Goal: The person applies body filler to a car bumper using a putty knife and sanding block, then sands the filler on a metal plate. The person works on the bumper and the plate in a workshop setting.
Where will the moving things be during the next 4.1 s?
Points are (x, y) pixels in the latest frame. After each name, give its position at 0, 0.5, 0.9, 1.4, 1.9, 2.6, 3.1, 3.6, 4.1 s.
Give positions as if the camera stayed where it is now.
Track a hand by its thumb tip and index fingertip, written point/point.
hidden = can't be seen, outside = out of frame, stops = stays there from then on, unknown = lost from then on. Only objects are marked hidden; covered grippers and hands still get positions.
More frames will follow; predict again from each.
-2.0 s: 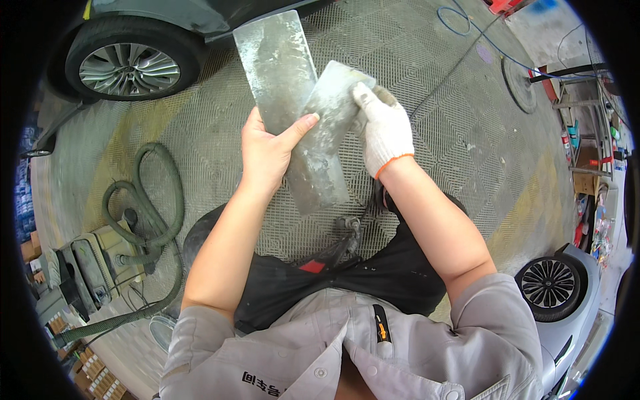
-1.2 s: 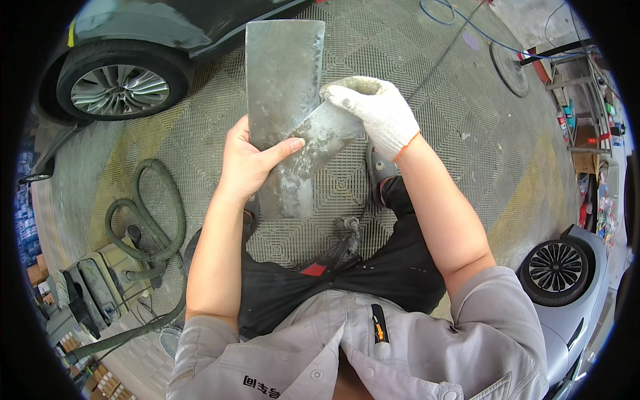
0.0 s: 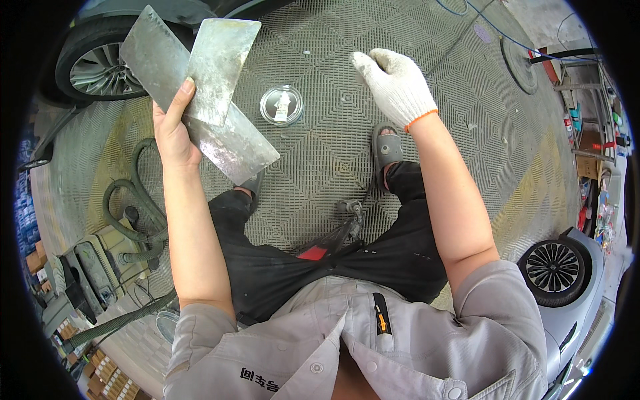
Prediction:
long metal filler plate: (194, 102) (203, 98) (268, 91) (266, 93) (244, 81) (234, 75) (283, 72) (242, 78) (242, 77)
small metal putty scraper: (219, 69) (233, 70) (306, 80) (318, 107) (332, 104) (321, 140) (325, 118) (315, 104) (331, 102)
left hand: (186, 84)/(182, 73) (199, 82)/(195, 71) (270, 82)/(259, 73) (259, 76)/(260, 75) (230, 68)/(236, 68) (219, 67)/(231, 68) (276, 86)/(273, 83) (254, 77)/(256, 73) (284, 86)/(277, 80)
right hand: (347, 64)/(357, 66) (356, 61)/(364, 65) (318, 87)/(314, 79) (318, 108)/(321, 108) (336, 106)/(329, 106) (324, 134)/(321, 130) (331, 112)/(322, 106) (324, 95)/(320, 90) (321, 84)/(334, 82)

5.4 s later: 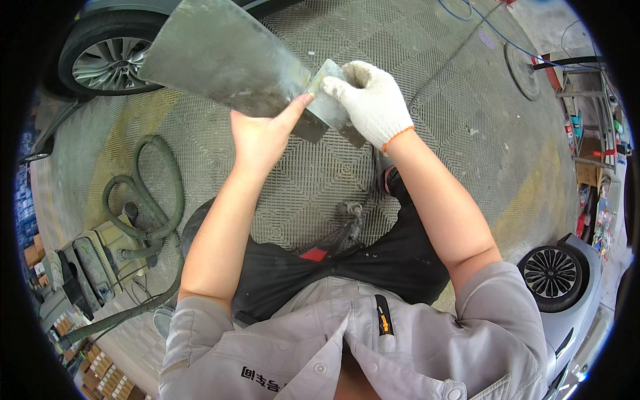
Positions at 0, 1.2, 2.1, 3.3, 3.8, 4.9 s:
long metal filler plate: (244, 68) (271, 77) (265, 77) (240, 82) (248, 78) (253, 75)
left hand: (309, 98)/(291, 85) (312, 115)/(296, 104) (311, 113)/(292, 100) (309, 103)/(290, 92) (310, 114)/(295, 99) (310, 107)/(291, 94)
right hand: (328, 85)/(335, 80) (328, 89)/(336, 84) (325, 89)/(332, 86) (322, 91)/(324, 93) (321, 103)/(328, 96) (320, 94)/(331, 88)

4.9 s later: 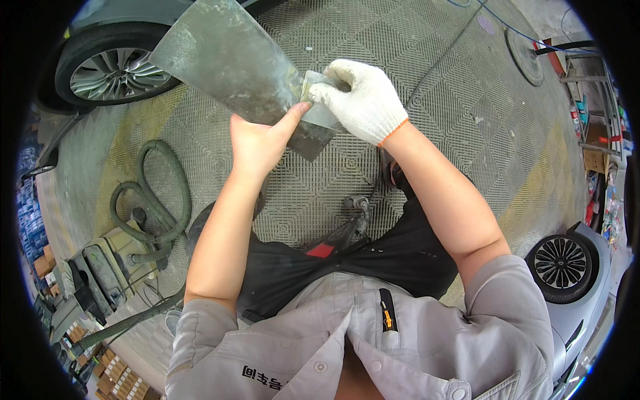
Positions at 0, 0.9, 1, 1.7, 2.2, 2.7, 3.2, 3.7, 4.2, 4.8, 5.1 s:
long metal filler plate: (246, 76) (266, 78) (269, 78) (275, 82) (283, 86) (289, 90) (281, 90) (284, 88) (283, 96) stops
small metal putty scraper: (328, 104) (332, 99) (332, 101) (333, 102) (345, 88) (338, 96) (320, 120) (335, 107) (321, 128) (319, 132) (321, 126)
left hand: (306, 105)/(286, 92) (309, 108)/(298, 103) (308, 110)/(297, 103) (312, 108)/(300, 106) (307, 105)/(300, 103) (293, 95)/(292, 99) (273, 86)/(281, 93) (275, 82)/(283, 91) (278, 87)/(280, 99) stops
right hand: (315, 90)/(326, 84) (323, 82)/(332, 76) (321, 85)/(328, 80) (321, 84)/(327, 81) (328, 78)/(336, 71) (326, 83)/(336, 75) (314, 101)/(325, 97) (319, 100)/(327, 94) (309, 109)/(322, 100) (305, 115)/(315, 106) (306, 109)/(314, 105)

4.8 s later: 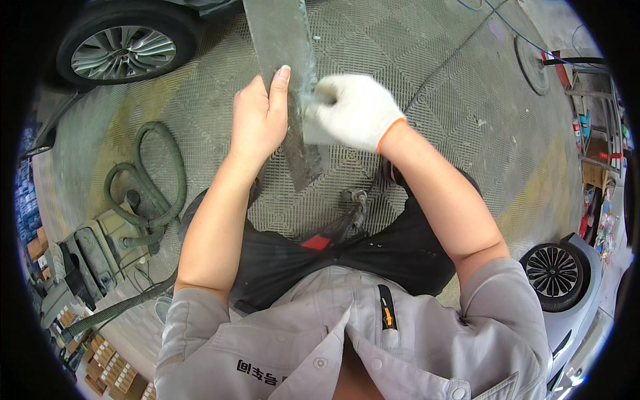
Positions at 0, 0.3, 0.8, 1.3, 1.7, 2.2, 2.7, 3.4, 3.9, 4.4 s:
long metal filler plate: (290, 78) (293, 80) (293, 82) (291, 86) (284, 80) (286, 88) (286, 86) (277, 86) stops
small metal putty scraper: (325, 120) (328, 114) (312, 137) (327, 118) (315, 138) (311, 141) (322, 128) (329, 126) (321, 137) (323, 130)
left hand: (287, 70)/(286, 86) (289, 72)/(288, 87) (288, 71)/(288, 83) (282, 70)/(286, 81) (281, 66)/(284, 77) (282, 68)/(282, 80) (279, 67)/(280, 80) (263, 66)/(274, 77) (269, 66)/(279, 74) (267, 65)/(277, 72)
right hand: (313, 102)/(323, 94) (314, 95)/(322, 92) (305, 112)/(315, 115) (314, 106)/(319, 105) (307, 115)/(313, 116) (301, 118)/(310, 119) (307, 113)/(315, 114) (317, 105)/(325, 102) (313, 114)/(319, 113) (313, 109)/(324, 106)

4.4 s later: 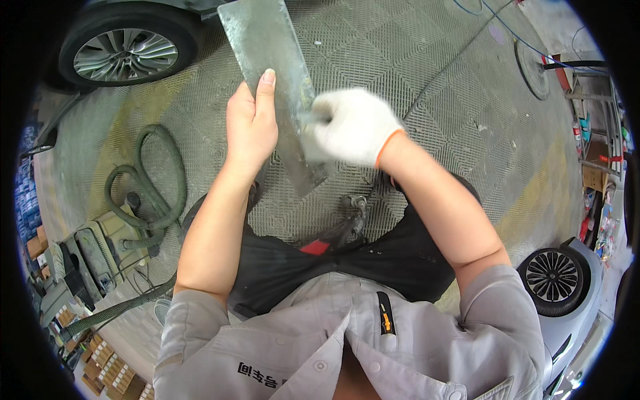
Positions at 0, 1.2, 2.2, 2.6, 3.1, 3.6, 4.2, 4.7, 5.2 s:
long metal filler plate: (278, 88) (279, 87) (301, 78) (297, 102) (272, 116) (316, 65) (332, 49) (298, 64) (318, 66)
small metal putty scraper: (322, 137) (324, 138) (352, 99) (339, 126) (331, 136) (353, 90) (363, 77) (367, 74) (370, 133)
left hand: (267, 72)/(276, 79) (269, 72)/(279, 80) (293, 98)/(286, 99) (286, 102)/(282, 94) (263, 112)/(268, 105) (246, 94)/(265, 85) (306, 58)/(329, 67) (292, 55)/(301, 65) (317, 66)/(317, 75)
right hand: (312, 116)/(324, 113) (318, 115)/(327, 112) (342, 75)/(343, 78) (332, 99)/(334, 93) (327, 104)/(328, 95) (362, 51)/(353, 50) (377, 37)/(369, 34) (382, 45)/(382, 44) (351, 117)/(358, 117)

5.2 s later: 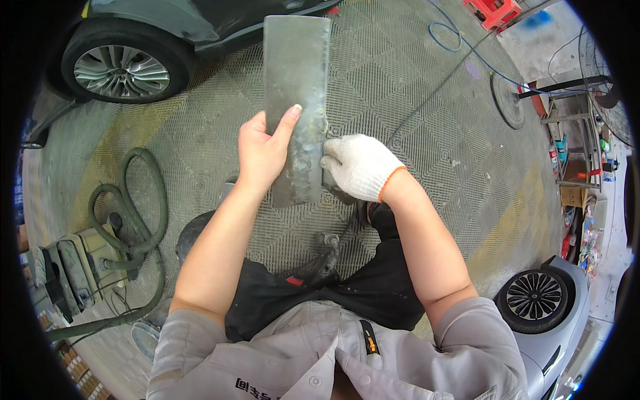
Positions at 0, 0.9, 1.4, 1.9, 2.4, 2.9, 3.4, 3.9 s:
long metal filler plate: (297, 110) (286, 192) (285, 152) (271, 114) (245, 103) (239, 102) (270, 102) (293, 120)
small metal putty scraper: (342, 175) (319, 159) (333, 149) (311, 164) (296, 174) (306, 176) (334, 132) (331, 136)
left hand: (296, 110)/(296, 118) (305, 157)/(303, 190) (281, 120)/(294, 140) (263, 121)/(264, 121) (244, 113)/(249, 115) (234, 108)/(242, 107) (265, 121)/(263, 119) (285, 134)/(278, 132)
right hand: (325, 160)/(332, 159) (326, 136)/(323, 128) (337, 132)/(328, 124) (316, 135)/(313, 131) (299, 147)/(301, 143) (308, 148)/(306, 146) (341, 107)/(334, 106) (339, 106)/(329, 105)

